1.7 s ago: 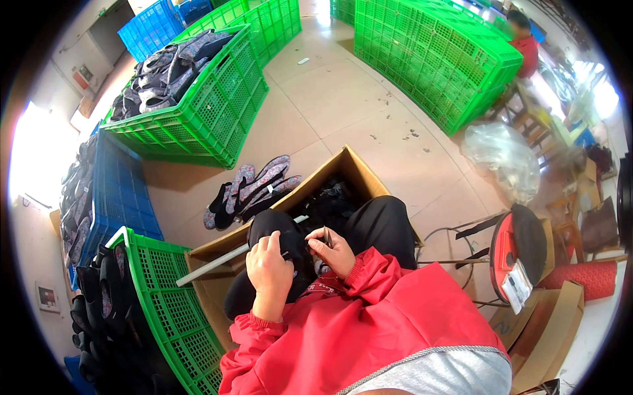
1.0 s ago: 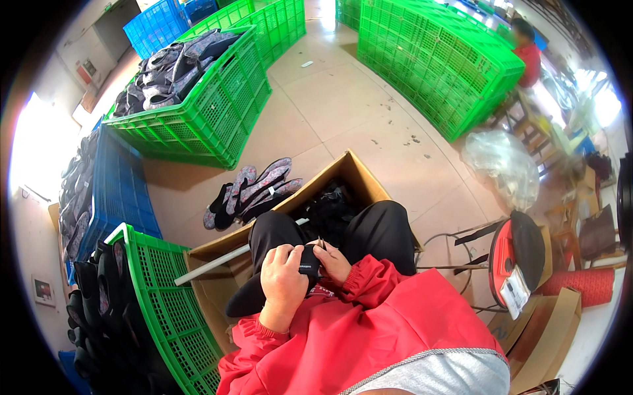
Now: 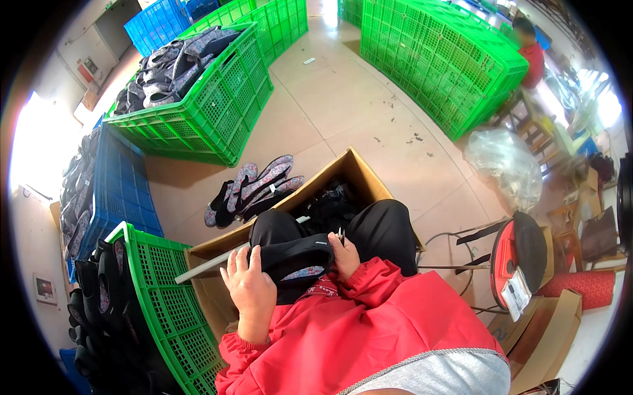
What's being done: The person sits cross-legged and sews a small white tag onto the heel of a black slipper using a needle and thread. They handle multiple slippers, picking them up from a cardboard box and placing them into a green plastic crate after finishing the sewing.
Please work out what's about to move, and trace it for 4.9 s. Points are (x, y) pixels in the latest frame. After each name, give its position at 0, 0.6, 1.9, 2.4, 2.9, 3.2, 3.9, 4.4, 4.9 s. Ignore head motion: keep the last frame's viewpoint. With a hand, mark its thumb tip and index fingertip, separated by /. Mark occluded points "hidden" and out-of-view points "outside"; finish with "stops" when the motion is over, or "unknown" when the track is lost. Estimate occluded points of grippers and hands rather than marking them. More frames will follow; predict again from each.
black slipper with floral lining: (289, 264) (283, 274) outside outside hidden hidden hidden hidden hidden
black and floral slipper with white tag: (220, 203) (220, 203) (220, 203) (220, 203) (220, 203) (220, 203) (223, 210) (216, 218) (235, 211)
small metal thread snips: (341, 237) (359, 253) (343, 238) (337, 251) (347, 243) (343, 241) (341, 245) (340, 249) (336, 249)
left hand: (260, 274)/(258, 249) (272, 270)/(260, 259) outside outside (159, 259)/(154, 252) (216, 231)/(212, 225) (232, 223)/(222, 215) (225, 230)/(220, 226) (240, 230)/(236, 224)
right hand: (333, 232)/(328, 242) (358, 216)/(342, 228) (338, 220)/(333, 226) (337, 234)/(333, 238) (338, 239)/(334, 243) (335, 244)/(332, 248) (331, 247)/(330, 248) (330, 252)/(328, 252) (328, 253)/(326, 252)

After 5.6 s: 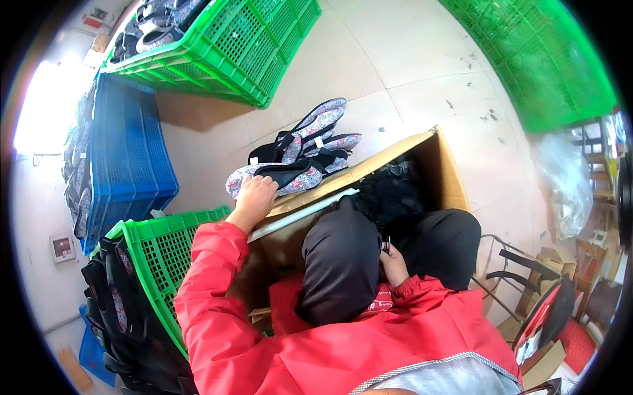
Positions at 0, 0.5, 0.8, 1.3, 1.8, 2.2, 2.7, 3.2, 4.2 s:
black and floral slipper with white tag: (276, 179) (311, 261) (332, 318) (324, 331) (324, 326) (331, 329) stops
small metal thread snips: (387, 246) (408, 261) (390, 289) (384, 292) (381, 287) (384, 277) (372, 310) (366, 297) (365, 295)
left hand: (276, 196)/(273, 193) (304, 308)/(291, 312) (336, 354)/(326, 356) (354, 328)/(359, 314) (360, 315)/(363, 307) (372, 297)/(368, 298) (368, 283)/(366, 286) stops
right hand: (376, 250)/(374, 248) (392, 264)/(388, 254) (367, 303)/(365, 281) (364, 302)/(362, 285) (360, 300)/(358, 284) (368, 286)/(365, 278) (378, 312)/(372, 305) (367, 300)/(367, 300) (366, 295)/(365, 297)

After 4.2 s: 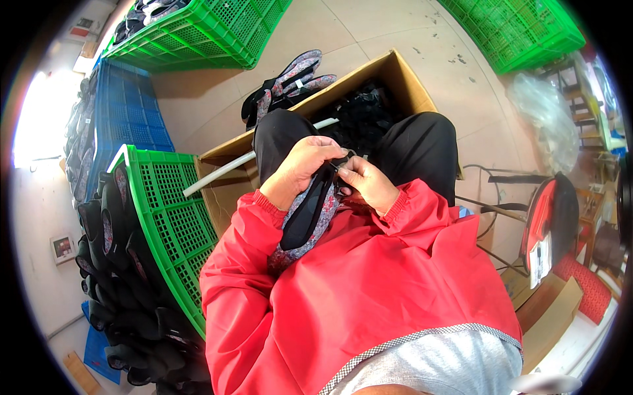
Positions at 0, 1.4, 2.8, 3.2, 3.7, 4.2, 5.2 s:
small metal thread snips: (339, 172) (340, 172) (338, 185) (327, 181) (323, 179) (323, 179) (350, 187)
left hand: (343, 151)/(341, 154) (343, 152)/(343, 155) (307, 168)/(303, 169) (302, 172)/(301, 173) (305, 174)/(304, 175) (306, 175)/(306, 177) (313, 180)/(325, 163)
right hand: (340, 170)/(341, 176) (341, 170)/(344, 176) (345, 181)/(341, 188) (332, 178)/(328, 189) (328, 172)/(324, 186) (326, 174)/(323, 186) (356, 185)/(350, 191)

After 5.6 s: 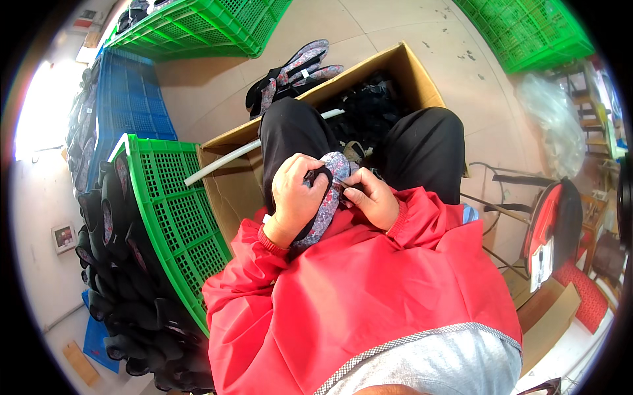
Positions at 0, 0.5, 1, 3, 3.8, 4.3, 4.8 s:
black and floral slipper with white tag: (318, 200) (317, 198) (318, 198) (330, 177) stops
small metal thread snips: (345, 185) (339, 182) (339, 180) (383, 99) (353, 143) (355, 140) (359, 140)
left hand: (321, 173)/(318, 167) (316, 172)/(311, 169) (319, 173)/(314, 168) (333, 155)/(339, 157) (335, 155)/(343, 156) (338, 153)/(343, 156) (343, 150)/(345, 156)
right hand: (347, 191)/(347, 189) (337, 187)/(340, 181) (337, 182)/(339, 178) (378, 123)/(366, 100) (360, 150)/(364, 137) (362, 147)/(366, 136) (365, 144)/(370, 135)

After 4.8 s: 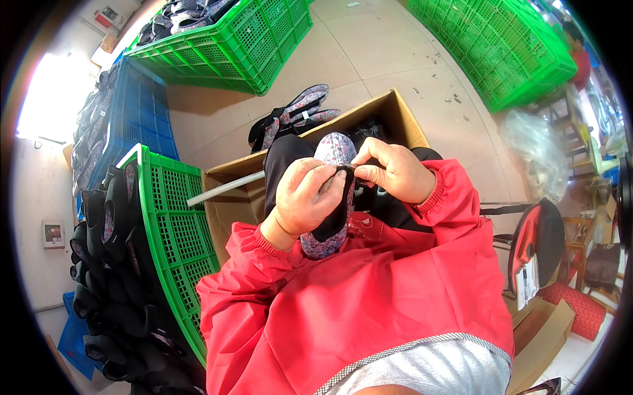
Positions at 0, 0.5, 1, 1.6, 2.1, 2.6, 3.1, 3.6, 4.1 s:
black and floral slipper with white tag: (329, 196) (327, 196) (334, 197) (333, 216) (332, 237) (327, 203) (309, 199) stops
small metal thread snips: (351, 169) (359, 149) (360, 144) (357, 178) (352, 200) (349, 190) (347, 182) (346, 189) (342, 193)
left hand: (338, 176)/(340, 180) (336, 167)/(340, 156) (346, 171)/(352, 154) (326, 198)/(331, 180) (325, 221)/(335, 222) (319, 192)/(323, 173) (303, 170)/(293, 181) (288, 173)/(288, 175) (288, 193)/(292, 189)
right hand: (355, 171)/(360, 165) (342, 171)/(353, 128) (350, 153)/(351, 128) (354, 191)/(348, 181) (345, 219)/(334, 207) (325, 192)/(319, 181) (337, 189)/(334, 189) (332, 200)/(340, 196) (324, 202)/(329, 195)

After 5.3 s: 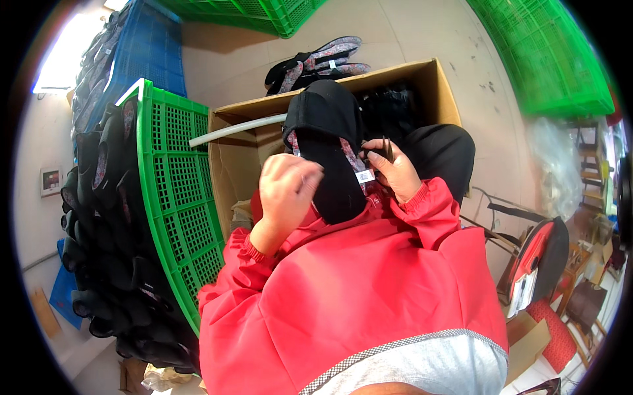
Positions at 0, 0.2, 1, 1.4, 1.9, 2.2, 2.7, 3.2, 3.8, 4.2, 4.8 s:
black and floral slipper with white tag: (326, 160) (324, 155) (318, 160) (313, 158) (303, 159) stops
small metal thread snips: (388, 150) (382, 158) (382, 175) (379, 170) (387, 149) (368, 168) (358, 161) (366, 179) (385, 156) (389, 146) (386, 158)
left hand: (316, 174)/(316, 168) (344, 208)/(352, 193) (353, 194)/(353, 177) (353, 196)/(356, 181) (346, 147)/(343, 145) (354, 144)/(350, 142) (356, 142)/(352, 141) (354, 133)/(351, 130) (353, 131)/(351, 129) (359, 152)/(358, 149) (359, 137)/(355, 136)
right hand: (370, 154)/(366, 147) (365, 162)/(359, 157) (374, 190)/(362, 183) (368, 181)/(355, 169) (379, 151)/(364, 143) (374, 168)/(366, 162) (360, 168)/(360, 166) (345, 188)/(359, 170) (370, 154)/(369, 159) (372, 145)/(371, 152) (394, 145)/(383, 158)

